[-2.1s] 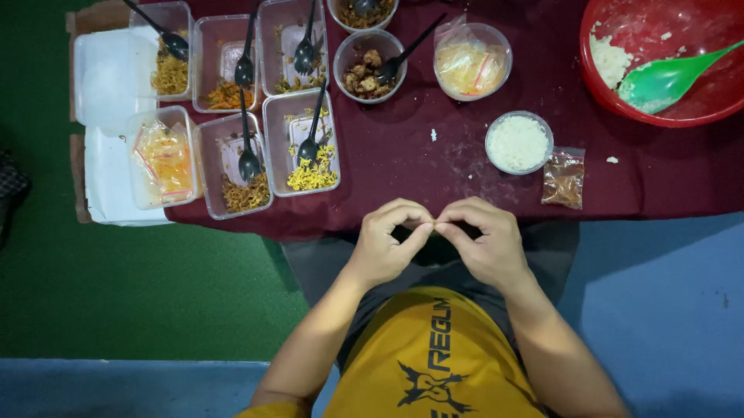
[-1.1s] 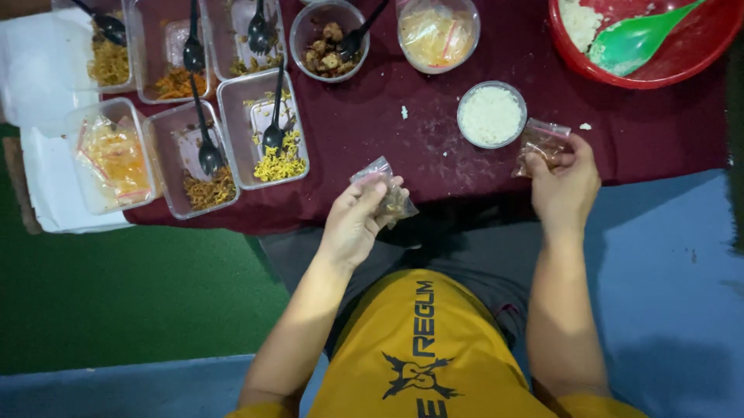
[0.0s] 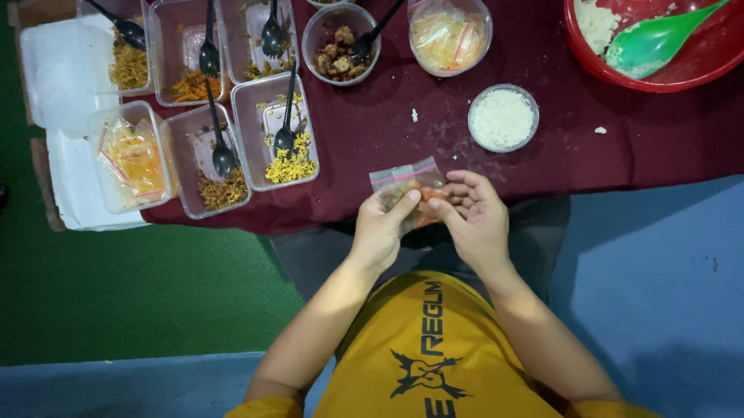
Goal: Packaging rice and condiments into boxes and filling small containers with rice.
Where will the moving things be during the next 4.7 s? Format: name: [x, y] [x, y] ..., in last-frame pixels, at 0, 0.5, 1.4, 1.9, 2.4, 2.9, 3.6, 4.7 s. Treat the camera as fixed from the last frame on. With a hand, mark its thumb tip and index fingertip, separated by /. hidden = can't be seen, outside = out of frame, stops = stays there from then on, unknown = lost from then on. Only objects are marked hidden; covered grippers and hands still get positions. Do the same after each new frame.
zip bag of red sambal: [423, 193] [414, 187] [411, 175] [401, 175] [401, 175] [395, 173] [400, 148] [585, 88]
zip bag of dark green condiment: [393, 195] [381, 188] [380, 187] [371, 180] [372, 184] [372, 189] [376, 171] [512, 103]
clear plastic rice cup: [503, 118] [503, 118] [503, 118] [497, 119] [496, 157] [488, 179] [489, 154] [725, 124]
round portion of white rice: [503, 118] [503, 118] [503, 118] [497, 119] [495, 157] [487, 179] [488, 154] [723, 123]
left hand: [419, 190]/[419, 181] [410, 187]/[407, 179] [413, 190]/[406, 178] [404, 193]/[392, 166] [400, 176]/[394, 163] [381, 166]/[387, 160] [382, 143]/[392, 140] [572, 98]/[551, 92]
right hand: [432, 200]/[451, 173] [429, 204]/[451, 170] [470, 172]/[513, 148] [461, 149]/[537, 85] [463, 179]/[540, 124] [454, 205]/[534, 143] [459, 182]/[535, 117] [649, 158]/outside

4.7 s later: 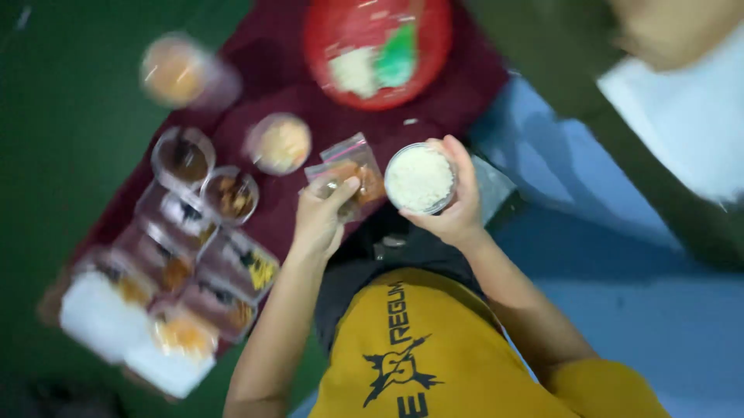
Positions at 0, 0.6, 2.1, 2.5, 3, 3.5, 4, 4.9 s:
zip bag of red sambal: [358, 172] [718, 145] outside outside outside outside outside outside
zip bag of dark green condiment: [331, 189] [604, 134] outside stops
clear plastic rice cup: [420, 179] outside outside outside outside outside outside outside
round portion of white rice: [418, 179] outside outside outside outside outside outside outside
left hand: [357, 177]/[350, 169] [725, 143]/[709, 135] [712, 82]/[742, 71] [670, 68]/[680, 60] [636, 66]/[646, 41] [612, 42]/[609, 24] [723, 157]/outside outside
right hand: [396, 211]/[452, 137] outside outside outside outside outside outside outside

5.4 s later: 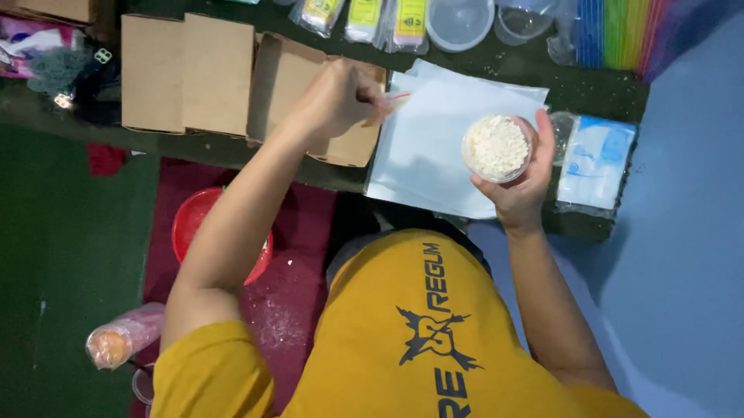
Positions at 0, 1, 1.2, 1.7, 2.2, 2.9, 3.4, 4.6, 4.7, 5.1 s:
zip bag of red sambal: [387, 107] [359, 104] stops
clear plastic rice cup: [499, 149] [500, 155] [499, 132] [454, 139] [458, 143] [458, 143] [456, 142] [555, 193] [568, 199] [586, 197]
round portion of white rice: [498, 147] [500, 156] [499, 132] [455, 141] stops
left hand: [386, 109]/[376, 120] [413, 186]/[416, 173] [406, 202]/[414, 190] [408, 201]/[410, 194] [404, 199]/[408, 196] [406, 199]/[407, 200] [411, 201]/[414, 196] stops
right hand: [476, 178]/[539, 115] [527, 157]/[516, 144] [483, 133]/[513, 121] [428, 156]/[480, 112] [471, 149]/[491, 122] [536, 161]/[562, 139] [438, 162]/[466, 118] [568, 199]/[564, 204] [577, 207]/[571, 207] [603, 201]/[607, 201]

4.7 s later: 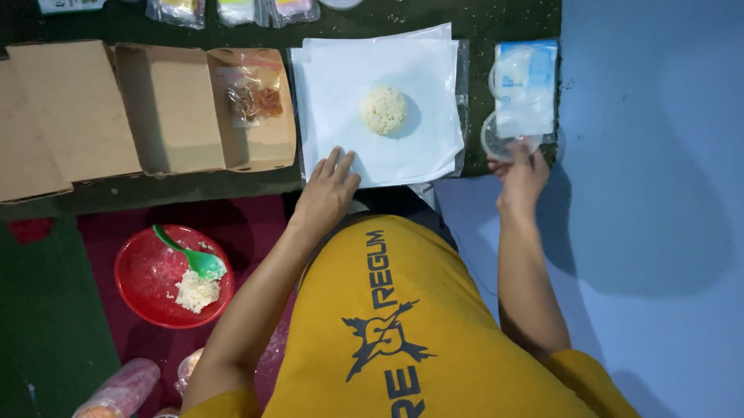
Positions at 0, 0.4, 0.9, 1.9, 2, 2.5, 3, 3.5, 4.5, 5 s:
clear plastic rice cup: [509, 136] [527, 128] stops
white wrapping paper sheet: [381, 109] [379, 111] [382, 110] [379, 96] [379, 94] [383, 95] [383, 94] [395, 109] [386, 115] [395, 109]
left hand: [356, 185]/[354, 181] [358, 183]/[354, 181] [352, 166]/[354, 162] [336, 108]/[328, 113] [334, 102]/[327, 100] [362, 46]/[364, 45] [371, 41]/[376, 43] [390, 112]/[388, 112] [384, 104]/[378, 89] [393, 122]/[378, 103]
right hand: [519, 142]/[514, 143] [542, 129]/[548, 126] [397, 180]/[407, 140] [387, 132]/[380, 117] [391, 133]/[381, 115] [398, 134]/[384, 113] [399, 133]/[385, 114] [401, 104]/[401, 101] [403, 137]/[409, 128] [403, 128]/[404, 129]

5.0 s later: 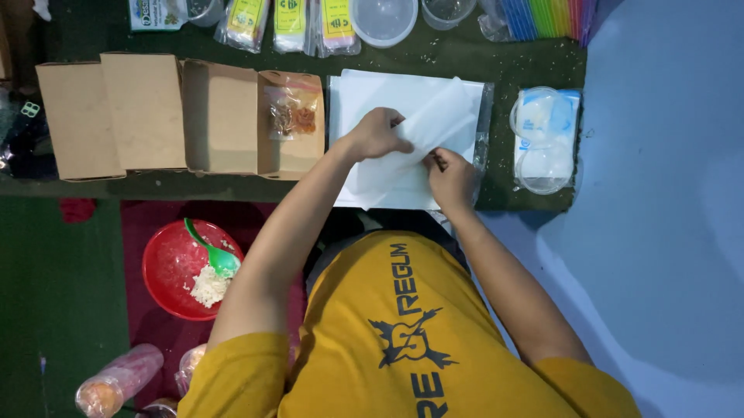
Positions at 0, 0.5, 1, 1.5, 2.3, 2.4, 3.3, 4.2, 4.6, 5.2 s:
white wrapping paper sheet: [418, 137] [398, 128] [386, 136] [390, 136] [399, 160] [398, 161] [398, 162] [414, 126] [423, 117] [403, 119]
left hand: [414, 148]/[404, 130] [402, 141]/[389, 122] [389, 97]/[373, 91] [330, 70]/[320, 57] [385, 135]/[387, 131] [385, 138]/[387, 137] [405, 161]/[392, 147] [391, 151]/[387, 143] [375, 184]/[364, 167] [393, 182]/[385, 185]
right hand: [423, 155]/[425, 156] [390, 157]/[408, 134] [385, 164]/[396, 143] [393, 159]/[400, 137] [394, 159]/[405, 141] [394, 159]/[405, 141] [408, 139]/[433, 119] [418, 102]/[443, 85] [440, 96]/[463, 80] [409, 90]/[430, 69]

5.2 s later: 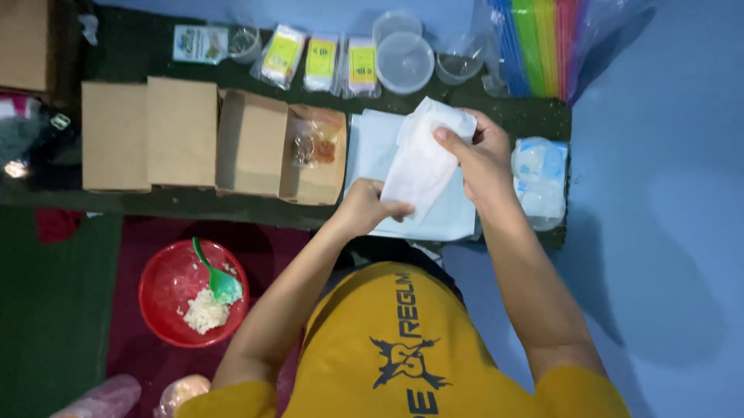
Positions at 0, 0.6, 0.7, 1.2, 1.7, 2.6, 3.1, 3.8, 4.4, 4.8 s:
white wrapping paper sheet: [425, 153] [411, 150] [413, 151] [405, 156] [402, 154] [405, 135] [398, 163] [393, 160] [400, 171] [332, 176]
left hand: [413, 209]/[404, 212] [395, 214]/[386, 202] [387, 227]/[378, 186] [395, 206]/[384, 203] [423, 186]/[402, 180] [361, 136]/[403, 156] [390, 135]/[398, 151] [395, 140]/[386, 128] [402, 179]/[385, 156] [333, 178]/[316, 160]
right hand: [435, 129]/[451, 113] [413, 126]/[427, 105] [412, 125]/[427, 103] [404, 130]/[417, 113] [407, 124]/[418, 111] [403, 134]/[421, 111] [387, 160]/[397, 146] [389, 163]/[398, 141] [398, 167]/[406, 152] [370, 190]/[375, 169]

